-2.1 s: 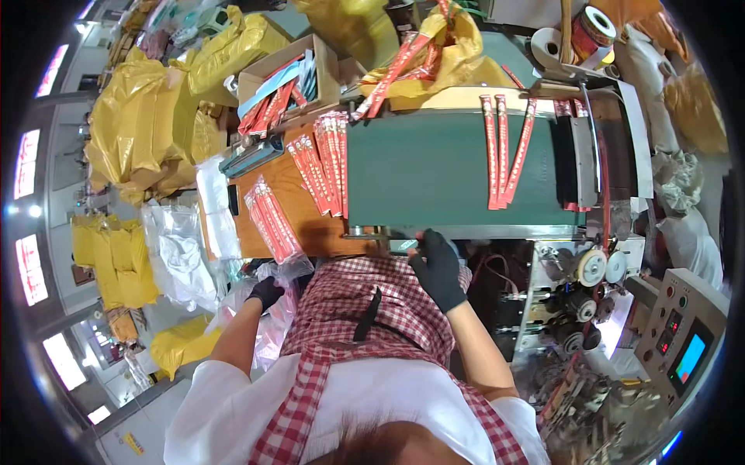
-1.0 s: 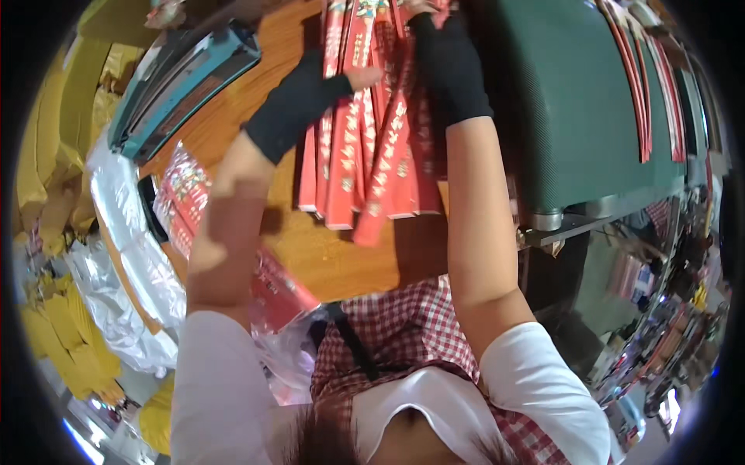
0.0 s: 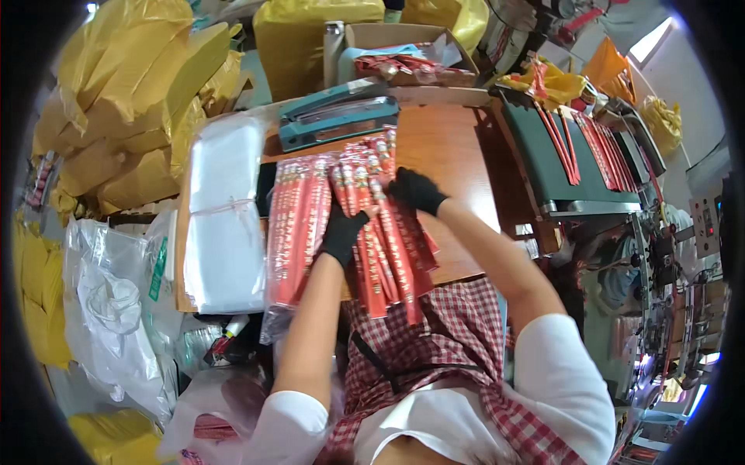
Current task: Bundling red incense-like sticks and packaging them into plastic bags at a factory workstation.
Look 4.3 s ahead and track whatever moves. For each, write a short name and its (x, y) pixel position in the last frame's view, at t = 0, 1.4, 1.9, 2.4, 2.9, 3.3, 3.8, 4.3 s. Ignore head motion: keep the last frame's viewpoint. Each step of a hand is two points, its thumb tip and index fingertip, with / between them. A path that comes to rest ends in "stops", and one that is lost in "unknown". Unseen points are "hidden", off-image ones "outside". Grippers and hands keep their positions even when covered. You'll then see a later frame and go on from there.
bundle of red wrapped sticks: (375, 227) (422, 249) (465, 148) (435, 164) (432, 255) (424, 280) (401, 281) (397, 276)
left hand: (375, 208)/(354, 189) (399, 221)/(375, 203) (461, 226)/(437, 145) (406, 193)/(399, 208) (403, 213)/(431, 211) (389, 239)/(420, 213) (408, 243)/(390, 204) (374, 248)/(366, 233)
right hand: (383, 188)/(398, 181) (425, 224)/(404, 213) (479, 242)/(470, 137) (465, 213)/(436, 99) (386, 198)/(377, 138) (392, 219)/(343, 178) (390, 203)/(349, 211) (379, 219)/(347, 226)

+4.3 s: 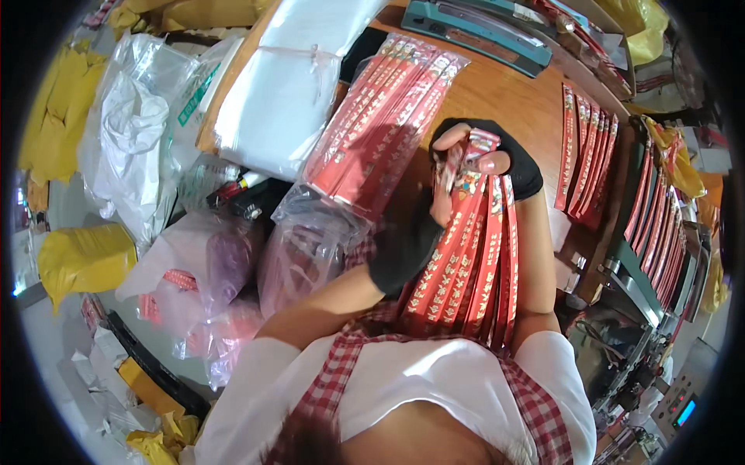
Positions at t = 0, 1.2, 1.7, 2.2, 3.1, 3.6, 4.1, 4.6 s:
bundle of red wrapped sticks: (468, 244) (459, 237) (450, 257) (470, 237) (492, 251) (497, 258) (488, 267) (470, 243)
clear plastic bag: hidden (275, 104) (343, 144) (370, 116) (444, 138) (415, 109) (525, 131) (511, 125)
left hand: (457, 193)/(455, 169) (267, 124)/(267, 123) (408, 156)/(403, 161) (417, 146)/(415, 145) (437, 144)/(436, 134) (449, 117)/(435, 103) (515, 206)/(508, 194) (485, 202)/(477, 191)
right hand: (485, 167)/(438, 147) (478, 147)/(450, 140) (464, 166)/(448, 149) (467, 152)/(443, 138) (518, 168)/(498, 152) (530, 180)/(510, 162) (524, 151)/(524, 114) (494, 187)/(486, 183)

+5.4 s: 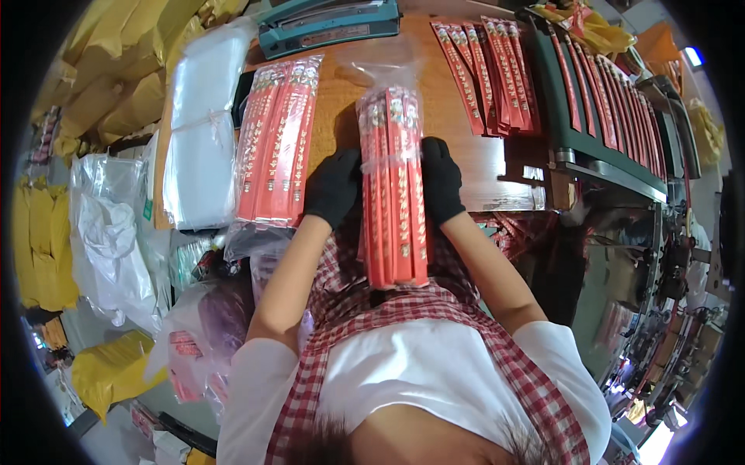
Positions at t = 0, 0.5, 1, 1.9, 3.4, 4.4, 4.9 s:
bundle of red wrapped sticks: (392, 189) (429, 85) (422, 136) (361, 185) (344, 116) (191, 348) hidden
clear plastic bag: (390, 122) (429, 92) (427, 133) (350, 178) (343, 109) (191, 348) hidden
left hand: (355, 174)/(360, 158) (276, 83)/(247, 50) (346, 158)/(299, 9) (381, 214)/(354, 141) (338, 131)/(336, 118) (180, 373)/(171, 373) (176, 304)/(171, 298)
right hand: (415, 164)/(420, 141) (558, 76)/(569, 66) (429, 142)/(422, 67) (371, 105)/(366, 90) (367, 113)/(364, 110) (206, 346)/(183, 332) (190, 326)/(190, 320)

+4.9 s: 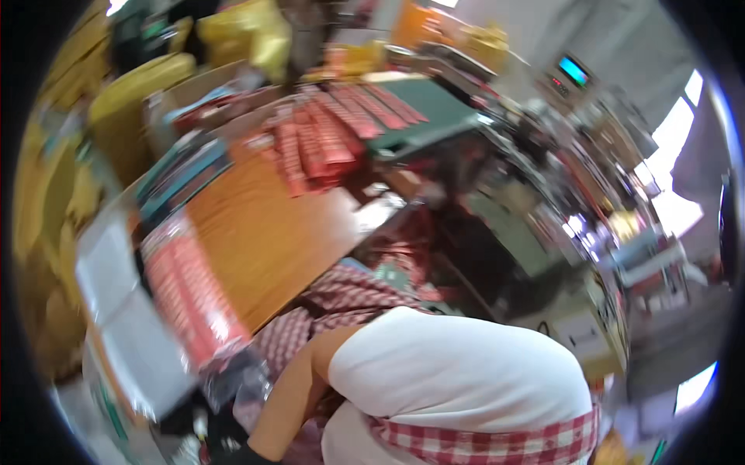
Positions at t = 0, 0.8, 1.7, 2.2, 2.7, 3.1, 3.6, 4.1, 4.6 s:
filled clear pack of red sticks: (194, 293) (215, 295) outside outside hidden hidden hidden hidden hidden
bundle of red wrapped sticks: (312, 145) (312, 145) (312, 145) (312, 145) (312, 145) (297, 153) (285, 165) (278, 191) (290, 197)
left hand: outside (225, 308)/(215, 309) outside outside outside (260, 250)/(224, 238) (277, 153)/(274, 162) (272, 171)/(227, 186) (279, 168)/(280, 174)
right hand: outside (291, 268)/(292, 255) outside outside (224, 427)/(196, 408) (307, 150)/(318, 133) (281, 164)/(290, 152) (290, 136)/(307, 134) (283, 172)/(281, 175)

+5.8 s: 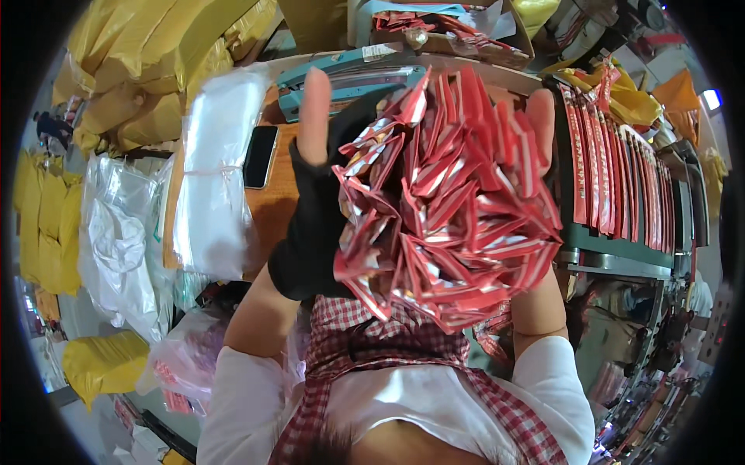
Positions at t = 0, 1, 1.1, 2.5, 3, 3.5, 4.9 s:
bundle of red wrapped sticks: (445, 198) (339, 323) (333, 322) (361, 289) (370, 307) (397, 295) (378, 235)
clear plastic bag: hidden hidden hidden (241, 211) (291, 196) (369, 210) (367, 195)
single red wrapped stick: hidden hidden hidden hidden hidden (333, 249) (382, 276)
left hand: (377, 166)/(355, 77) (316, 265)/(349, 231) (312, 275)/(332, 240) (255, 215)/(257, 221) (359, 239)/(351, 237) (372, 294)/(363, 287) (342, 224)/(338, 206)
right hand: (481, 240)/(484, 86) (333, 241)/(310, 241) (328, 240)/(309, 240) (345, 205)/(338, 212) (335, 219)/(320, 188) (422, 259)/(390, 255) (446, 294)/(443, 269)

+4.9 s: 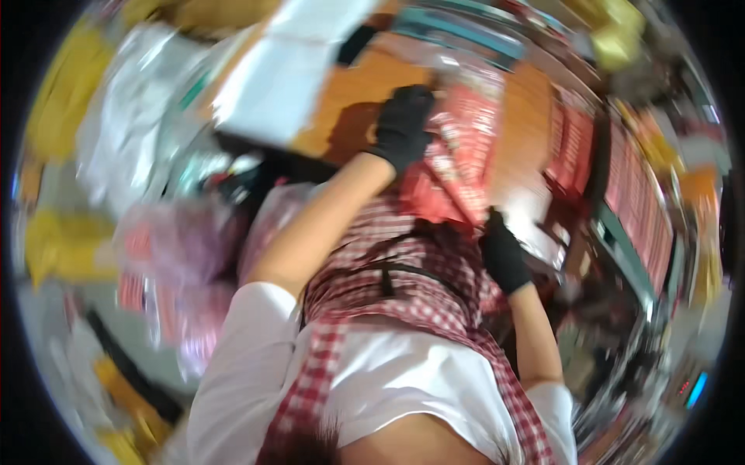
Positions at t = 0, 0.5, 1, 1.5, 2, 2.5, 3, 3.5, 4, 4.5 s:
bundle of red wrapped sticks: (456, 151) (474, 153) (453, 146) (421, 194) (547, 85) (437, 128) (464, 120) (452, 95) (477, 99) (430, 134)
clear plastic bag: (463, 110) (482, 94) (461, 97) (422, 182) (551, 77) (423, 118) (468, 114) (453, 93) (477, 99) (427, 131)
teal heat sealer: (460, 33) (460, 33) (460, 33) (460, 33) (460, 33) (460, 33) (471, 21) (465, 22) (486, 36) (486, 36)
left hand: (428, 127)/(431, 109) (460, 133)/(461, 124) (423, 128)/(425, 120) (382, 255)/(374, 250) outside (437, 144)/(448, 48) (476, 93)/(479, 89) (431, 74)/(432, 77) (450, 126)/(434, 104) (310, 263)/(287, 231)
right hand: (487, 237)/(494, 211) (480, 159)/(494, 145) (483, 142)/(491, 133) (452, 264)/(458, 253) (629, 93)/(633, 57) (546, 113)/(558, 113) outside (522, 42)/(539, 33) (527, 88)/(538, 81) (473, 123)/(492, 98)

